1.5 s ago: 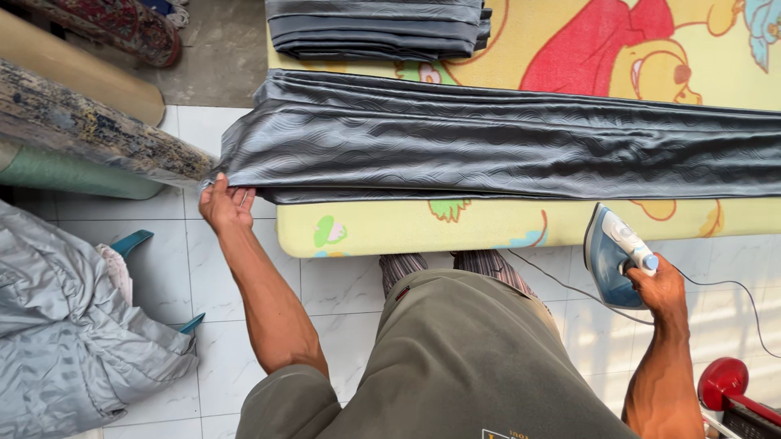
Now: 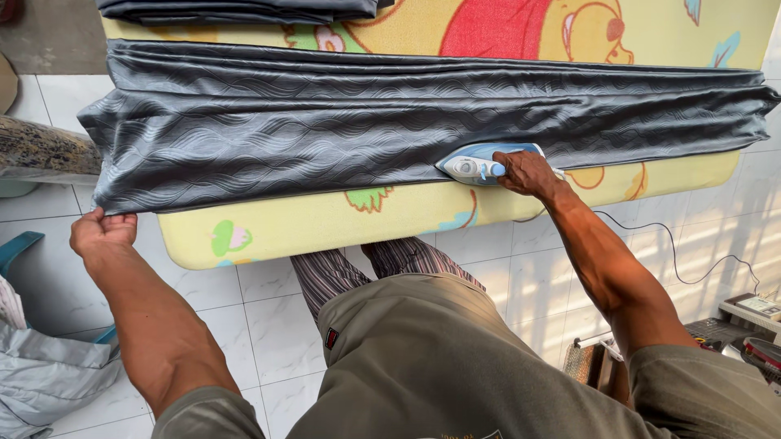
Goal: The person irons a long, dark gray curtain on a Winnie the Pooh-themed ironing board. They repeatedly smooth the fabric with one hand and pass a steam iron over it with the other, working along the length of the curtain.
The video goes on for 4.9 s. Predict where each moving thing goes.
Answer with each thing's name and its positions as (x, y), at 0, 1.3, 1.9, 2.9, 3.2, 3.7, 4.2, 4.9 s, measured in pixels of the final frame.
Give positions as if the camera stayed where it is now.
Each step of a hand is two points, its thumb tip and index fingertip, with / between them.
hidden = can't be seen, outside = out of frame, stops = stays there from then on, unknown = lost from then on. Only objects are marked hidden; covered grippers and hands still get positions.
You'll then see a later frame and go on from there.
blue and white steam iron: (486, 165) (331, 173) (243, 194) (155, 227) (162, 230) (156, 236) (121, 241) (245, 217)
long dark gray curtain: (427, 119) (350, 117) (305, 121) (271, 144) (265, 152) (246, 163) (217, 179) (344, 137)
left hand: (97, 208)/(98, 198) (111, 188)/(94, 179) (106, 189)/(98, 183) (155, 195)/(150, 186) (147, 198)/(158, 195) (114, 201)/(130, 196) (70, 209)/(79, 206) (50, 204)/(60, 201)
right hand: (501, 178)/(504, 169) (350, 184)/(351, 172) (263, 199)/(257, 187) (173, 230)/(163, 213) (180, 235)/(180, 226) (174, 241)/(171, 232) (127, 238)/(116, 215) (259, 231)/(267, 218)

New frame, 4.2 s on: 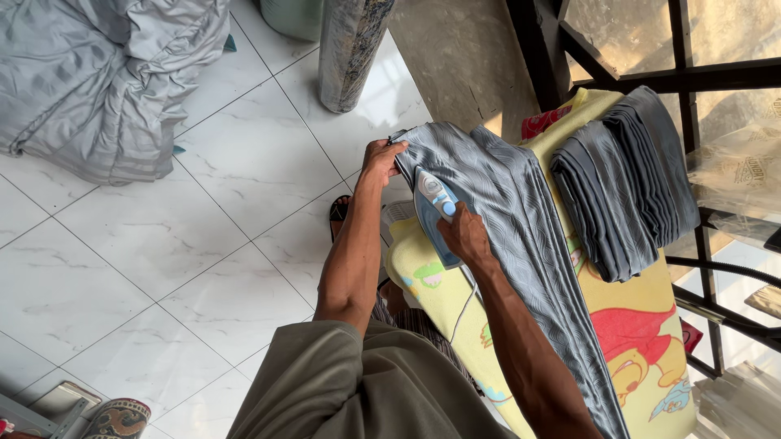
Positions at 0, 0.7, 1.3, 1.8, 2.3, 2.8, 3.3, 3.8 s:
blue and white steam iron: (437, 213) (508, 282) (539, 314) (562, 408) outside (565, 352) outside outside
long dark gray curtain: (525, 250) (565, 285) (603, 341) (533, 295) stops
left hand: (406, 143)/(404, 143) (398, 125)/(395, 124) (501, 245)/(483, 216) (512, 254)/(490, 225) (516, 272)/(499, 245) (525, 301)/(503, 279) (529, 311)/(509, 287) (568, 397)/(582, 378)
right hand: (445, 218)/(460, 202) (507, 299)/(517, 297) (530, 330)/(538, 326) (561, 420)/(568, 421) outside (563, 350)/(560, 345) outside outside

